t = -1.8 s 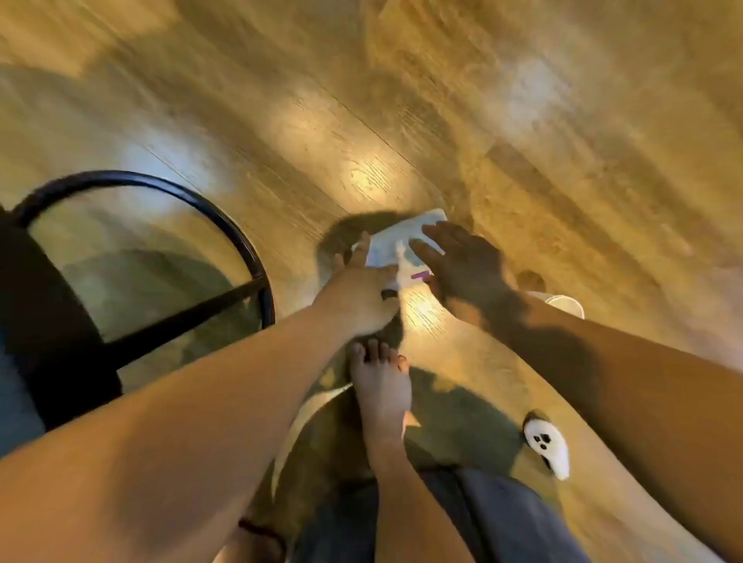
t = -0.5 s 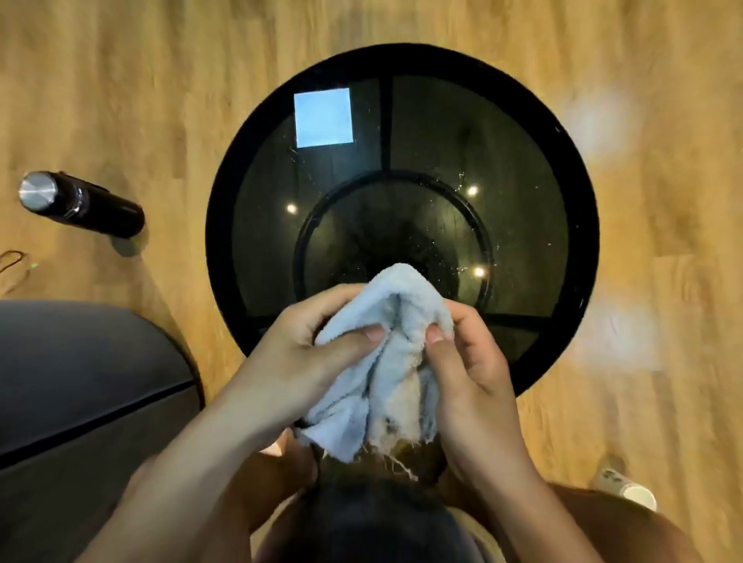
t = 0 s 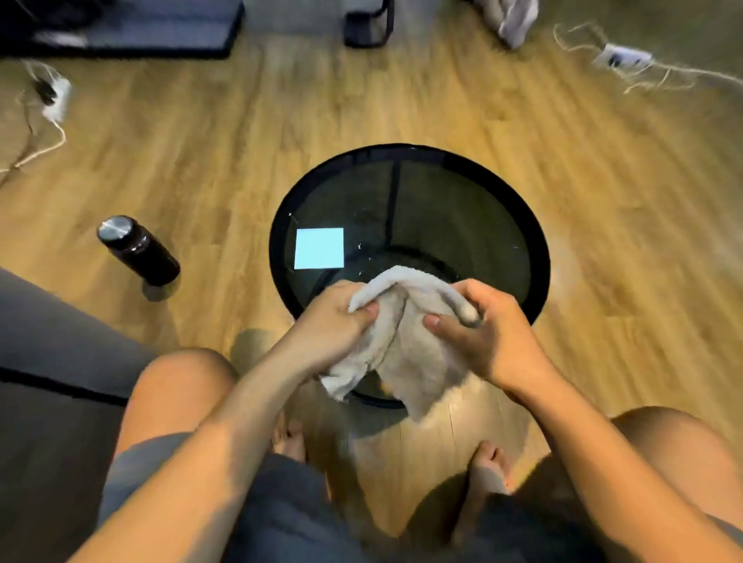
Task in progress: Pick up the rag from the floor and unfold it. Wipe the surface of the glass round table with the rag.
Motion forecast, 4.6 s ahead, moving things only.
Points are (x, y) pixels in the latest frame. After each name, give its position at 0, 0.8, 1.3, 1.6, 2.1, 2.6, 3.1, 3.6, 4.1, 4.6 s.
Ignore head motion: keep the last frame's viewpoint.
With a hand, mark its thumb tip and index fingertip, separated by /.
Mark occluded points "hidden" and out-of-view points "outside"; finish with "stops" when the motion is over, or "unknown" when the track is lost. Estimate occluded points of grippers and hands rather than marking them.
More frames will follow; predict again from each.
light gray cloth rag: (401, 337) (413, 337) (433, 336) (420, 340) (465, 336) (494, 272) (503, 202) (499, 262) (463, 372) (483, 314)
left hand: (371, 303)/(378, 316) (308, 338)/(316, 327) (398, 314)/(406, 323) (408, 338)/(416, 306) (403, 332)/(404, 293) (403, 343)/(402, 298) (410, 342)/(408, 296) (414, 335)/(406, 289) (405, 372)/(405, 322) (341, 305)/(336, 269)
right hand: (424, 318)/(434, 310) (524, 299)/(515, 296) (382, 368)/(382, 345) (453, 315)/(445, 303) (422, 341)/(453, 309) (457, 269)/(483, 245) (475, 200)/(492, 182) (468, 275)/(475, 248) (415, 392)/(429, 354) (443, 313)/(459, 284)

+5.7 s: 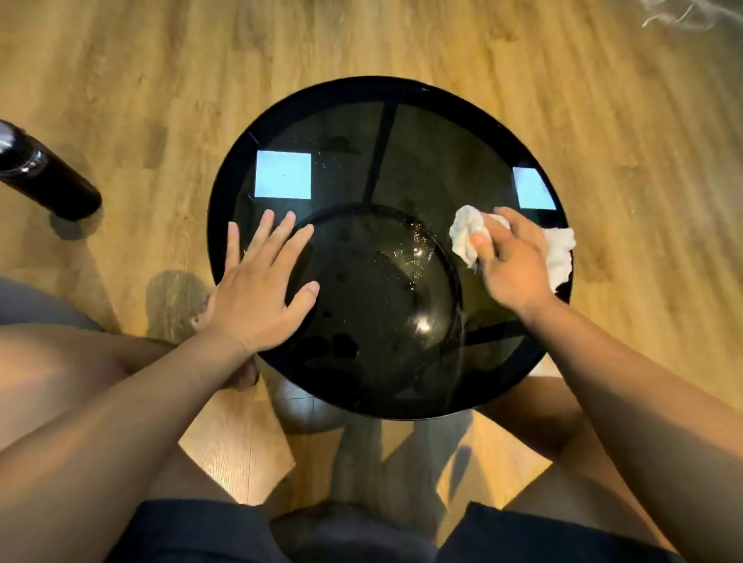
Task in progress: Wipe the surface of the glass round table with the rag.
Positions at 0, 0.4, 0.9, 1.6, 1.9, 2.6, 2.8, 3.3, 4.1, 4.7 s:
light gray cloth rag: (499, 241) (428, 402) (488, 239) (518, 222) (449, 318) (447, 339) (502, 329) (315, 291) (295, 288) (414, 286)
left hand: (314, 280)/(307, 228) (317, 277)/(308, 228) (313, 278)/(306, 230) (314, 273)/(304, 226) (308, 267)/(298, 223) (282, 254)/(268, 211) (279, 252)/(264, 209) (265, 244)/(255, 205) (276, 260)/(270, 215) (300, 273)/(284, 224)
right hand: (478, 240)/(476, 227) (383, 415)/(378, 379) (491, 244)/(498, 234) (512, 233)/(539, 227) (435, 333)/(464, 319) (454, 352)/(472, 331) (478, 330)/(502, 327) (317, 318)/(331, 296) (285, 315)/(298, 296) (398, 301)/(423, 300)

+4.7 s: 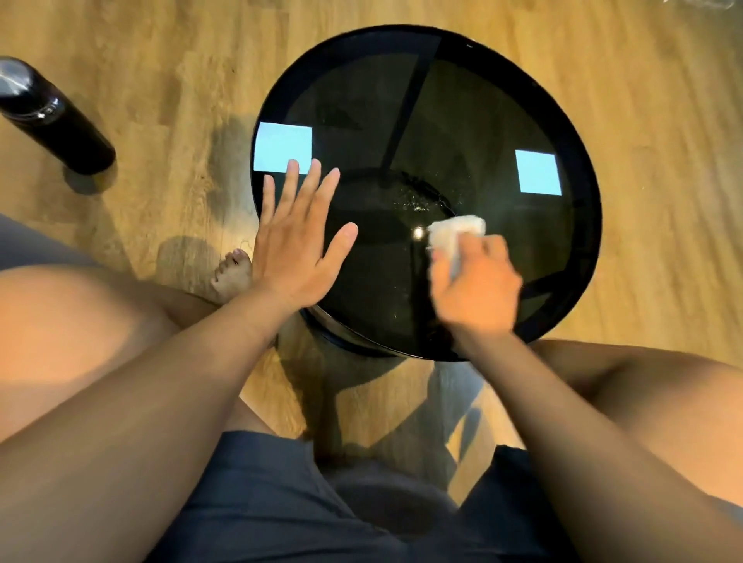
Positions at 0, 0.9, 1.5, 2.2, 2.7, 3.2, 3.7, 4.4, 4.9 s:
light gray cloth rag: (455, 238) (405, 270) (574, 269) (561, 298) (341, 316) (569, 266) (438, 271) (386, 257) (476, 252)
left hand: (347, 219)/(330, 171) (353, 226)/(338, 169) (377, 260)/(364, 206) (370, 244)/(356, 193) (362, 240)/(347, 188) (365, 235)/(347, 186) (356, 232)/(334, 183) stops
right hand: (440, 252)/(461, 253) (376, 292)/(388, 275) (568, 284)/(570, 276) (580, 309)/(552, 283) (366, 336)/(345, 305) (573, 276)/(575, 267) (464, 264)/(471, 239) (383, 264)/(384, 233) (457, 263)/(468, 246)

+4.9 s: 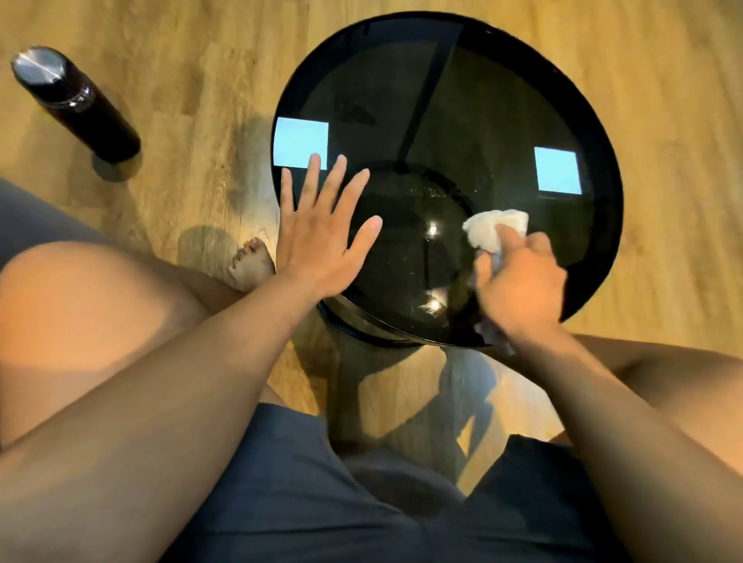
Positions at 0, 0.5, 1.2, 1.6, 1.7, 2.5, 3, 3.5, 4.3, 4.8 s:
light gray cloth rag: (493, 238) (567, 264) (386, 287) (588, 267) (548, 300) (435, 294) (448, 312) (435, 297) (452, 307) (408, 263)
left hand: (370, 212)/(357, 170) (365, 211)/(354, 172) (372, 205)/(362, 160) (381, 227)/(361, 170) (382, 227)/(360, 169) (438, 266)/(423, 254) (433, 293)/(425, 265) (390, 271)/(397, 252) (438, 285)/(449, 257) (399, 235)/(398, 212)
right hand: (473, 249)/(485, 233) (572, 268)/(574, 244) (428, 318)/(410, 291) (577, 286)/(585, 272) (542, 307)/(556, 293) (464, 242)/(436, 235) (502, 274)/(467, 257) (500, 289)/(484, 282) (478, 245)/(498, 226) (403, 269)/(425, 201)

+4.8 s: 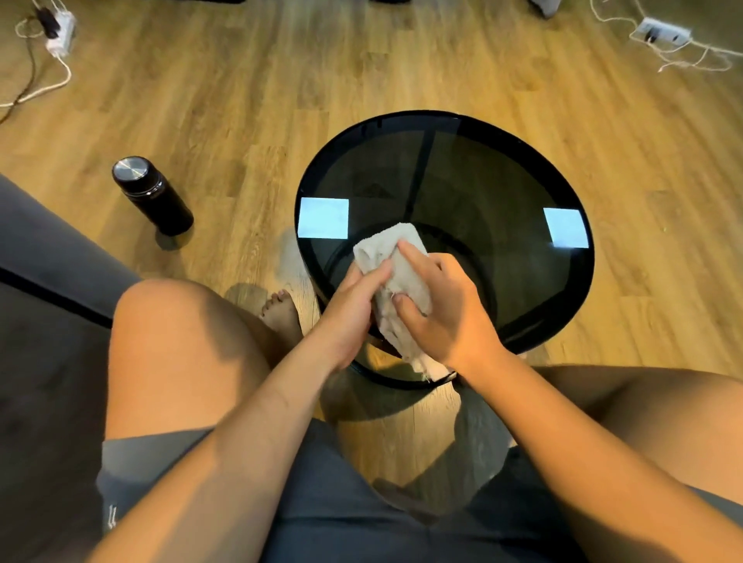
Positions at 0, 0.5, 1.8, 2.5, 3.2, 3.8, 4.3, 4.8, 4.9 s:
light gray cloth rag: (397, 284) (368, 273) (398, 298) (329, 153) (415, 292) (360, 170) (429, 299) (352, 196) (340, 162)
left hand: (386, 261)/(388, 248) (335, 199)/(326, 171) (347, 204)/(329, 176) (330, 191)/(312, 168) (345, 201)/(331, 178) stops
right hand: (392, 289)/(407, 238) (351, 301)/(353, 261) (400, 332)/(387, 294) (316, 172)/(318, 146) (409, 314)/(400, 280) (347, 129)/(321, 134) (428, 325)/(415, 294) (340, 201)/(339, 191) (333, 162)/(335, 155)

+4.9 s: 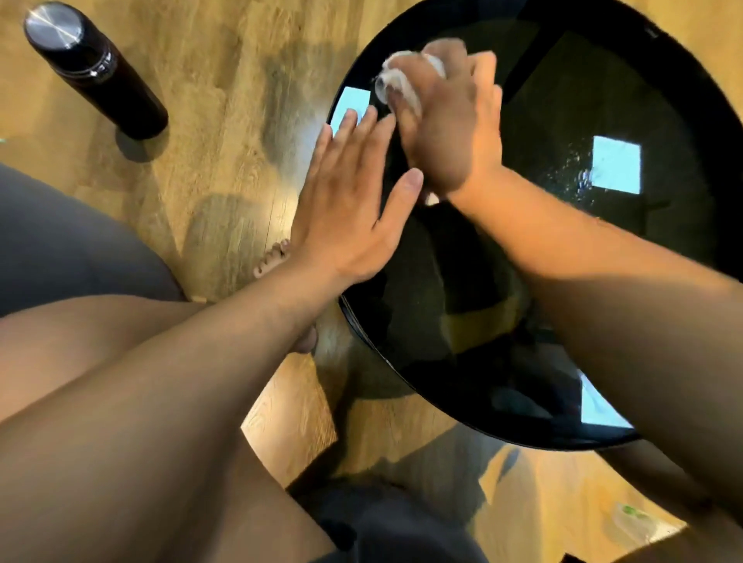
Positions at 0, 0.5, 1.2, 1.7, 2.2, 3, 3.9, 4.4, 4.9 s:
light gray cloth rag: (404, 84) (428, 5) (576, 423) (451, 178) (450, 39) (681, 312) (690, 275) (665, 304) (434, 266)
left hand: (406, 167)/(378, 114) (391, 151)/(363, 105) (433, 240)/(410, 189) (441, 211)/(410, 155) (431, 199)/(406, 147) (451, 269)/(419, 191) (447, 257)/(418, 190) (447, 258)/(424, 194) (439, 256)/(427, 196)
right hand: (393, 84)/(396, 66) (412, 1)/(416, 23) (559, 441)/(545, 419) (438, 153)/(445, 137) outside (681, 300)/(689, 287) (659, 274)/(673, 256) (683, 300)/(682, 270) (435, 289)/(437, 248)

